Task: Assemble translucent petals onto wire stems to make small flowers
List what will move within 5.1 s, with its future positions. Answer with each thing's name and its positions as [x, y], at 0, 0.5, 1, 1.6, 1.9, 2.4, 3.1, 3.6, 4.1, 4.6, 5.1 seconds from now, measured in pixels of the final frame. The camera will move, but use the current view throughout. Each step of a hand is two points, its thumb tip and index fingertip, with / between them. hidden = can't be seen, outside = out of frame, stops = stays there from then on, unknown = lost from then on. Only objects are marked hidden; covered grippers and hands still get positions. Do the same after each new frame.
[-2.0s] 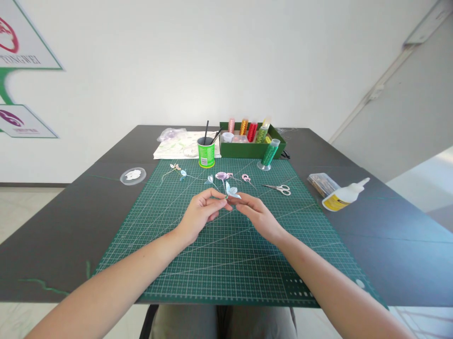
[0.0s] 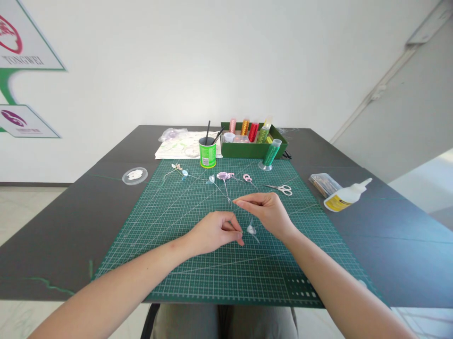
light blue petal flower on wire stem: [251, 230] [254, 226] [244, 206] [220, 181] [213, 176] [193, 165] [227, 184] [207, 169] [194, 161] [202, 165] [230, 188]
left hand: [244, 235]/[238, 236] [241, 228]/[238, 232] [231, 210]/[232, 209] [219, 190]/[218, 190] [214, 185]/[212, 185] [198, 174]/[194, 173] [224, 194]/[222, 194] [208, 179]/[206, 179] [196, 170]/[193, 169] [203, 175]/[201, 174] [228, 196]/[224, 197]
right hand: [236, 202]/[234, 202] [237, 201]/[234, 201] [237, 203]/[233, 204] [245, 189]/[239, 194] [256, 181]/[255, 186] [299, 174]/[296, 176] [229, 202]/[222, 205] [272, 180]/[269, 183] [294, 180]/[293, 183] [299, 177]/[291, 170] [231, 203]/[220, 202]

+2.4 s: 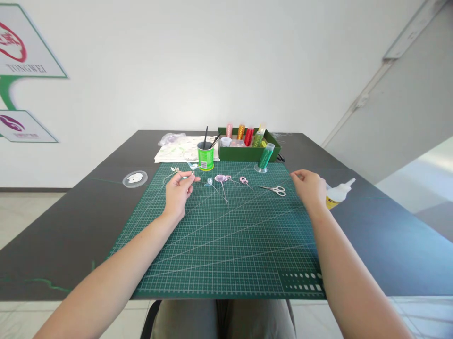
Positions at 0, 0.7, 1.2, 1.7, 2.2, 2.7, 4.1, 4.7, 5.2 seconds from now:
light blue petal flower on wire stem: [193, 168] [225, 186] [206, 172] [193, 164] [201, 167] [227, 189] [196, 168] [190, 163] [203, 171]
left hand: [197, 176]/[194, 175] [222, 194]/[220, 194] [207, 181]/[205, 181] [196, 172]/[192, 172] [202, 177]/[200, 176] [225, 196]/[222, 197] [199, 175]/[196, 175] [194, 172]/[191, 172] [205, 179]/[203, 180]
right hand: [292, 176]/[290, 177] [227, 202]/[220, 205] [267, 181]/[264, 185] [288, 181]/[287, 184] [292, 179]/[285, 172] [228, 203]/[218, 202] [282, 180]/[279, 184] [285, 182]/[283, 186] [273, 179]/[269, 178]

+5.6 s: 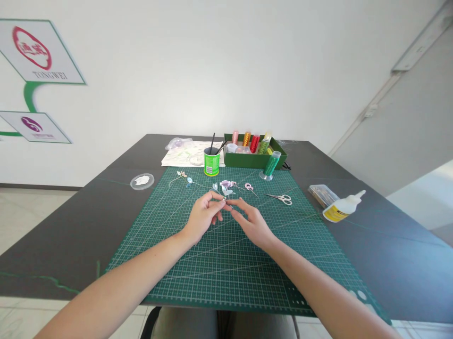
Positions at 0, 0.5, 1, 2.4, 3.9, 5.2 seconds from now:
light blue petal flower on wire stem: [226, 192] [234, 201] [235, 201] [235, 201] [249, 232] [219, 185]
left hand: [227, 200]/[224, 201] [235, 210]/[232, 213] [235, 210]/[233, 210] [234, 208]/[233, 209] [237, 234]/[238, 239] [219, 194]/[219, 194]
right hand: [232, 211]/[223, 204] [231, 207]/[227, 212] [231, 207]/[230, 211] [232, 205]/[233, 212] [242, 202]/[236, 203] [249, 195]/[244, 199]

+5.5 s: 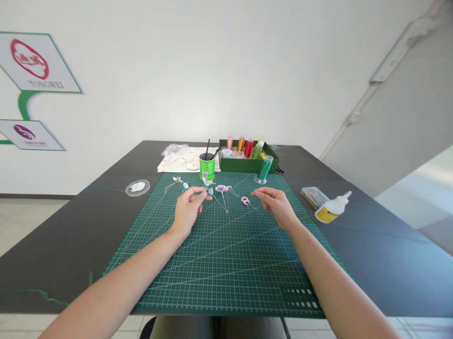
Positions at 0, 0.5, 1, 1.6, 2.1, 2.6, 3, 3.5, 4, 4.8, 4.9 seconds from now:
light blue petal flower on wire stem: [207, 184] [201, 178] [212, 184] [223, 191] [215, 185] [216, 187] stops
pink petal on wire stem: [244, 199] [244, 199] [244, 199] [244, 199] [244, 199] [244, 199] [244, 199] [249, 203] [252, 193] stops
left hand: [209, 192]/[207, 191] [204, 187]/[202, 186] [212, 193]/[211, 193] [219, 200]/[219, 200] [213, 194]/[213, 195] [215, 196]/[214, 196] [215, 197]/[214, 197] [216, 197]/[214, 197] [217, 199]/[216, 198] stops
right hand: [255, 192]/[252, 196] [280, 188]/[276, 191] [262, 193]/[259, 194] [236, 215]/[227, 203] [263, 187]/[254, 192] [273, 202]/[274, 202] [256, 208]/[255, 208] [259, 208]/[258, 210] [257, 197]/[256, 195] [251, 210]/[255, 215] [251, 211]/[255, 215]

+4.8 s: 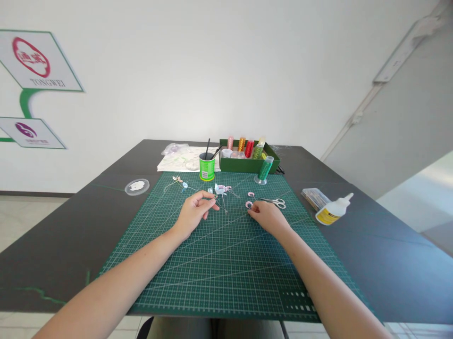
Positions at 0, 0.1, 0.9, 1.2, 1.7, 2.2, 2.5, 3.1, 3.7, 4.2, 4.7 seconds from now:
light blue petal flower on wire stem: [218, 189] [218, 189] [210, 182] [208, 179] [208, 179] [209, 180] [211, 182] [212, 182] [214, 184] stops
pink petal on wire stem: [248, 204] [248, 204] [248, 207] [248, 207] [248, 207] [248, 207] [248, 207] [248, 196] stops
left hand: [217, 200]/[216, 200] [217, 200]/[216, 200] [209, 192]/[209, 192] [208, 191]/[207, 190] [208, 191]/[208, 190] [209, 191]/[209, 191] [209, 192]/[210, 192] [211, 193]/[211, 193] stops
right hand: [251, 211]/[254, 216] [250, 211]/[255, 216] [256, 203]/[257, 220] [259, 206]/[258, 218] [257, 211]/[264, 215] [255, 208]/[263, 220] [245, 212]/[256, 219] [252, 205]/[255, 210] [254, 202]/[256, 205] [254, 202]/[247, 197] [255, 202]/[247, 196]

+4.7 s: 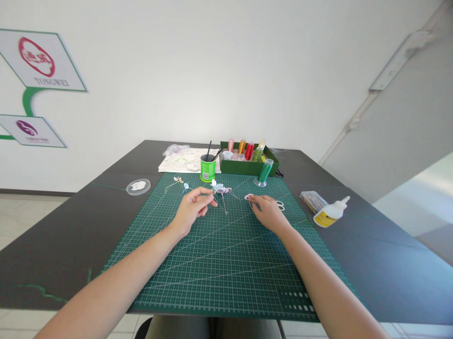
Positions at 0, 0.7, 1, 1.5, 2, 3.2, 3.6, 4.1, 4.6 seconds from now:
pink petal on wire stem: [229, 189] [229, 189] [229, 189] [229, 189] [229, 189] [229, 189] [231, 190] [236, 195] [236, 195]
right hand: [254, 204]/[247, 198] [254, 204]/[248, 195] [257, 202]/[253, 195] [256, 204]/[251, 197] [258, 206]/[251, 198] [241, 208]/[235, 201] [243, 206]/[236, 200] [246, 203]/[243, 205] [244, 213]/[235, 199]

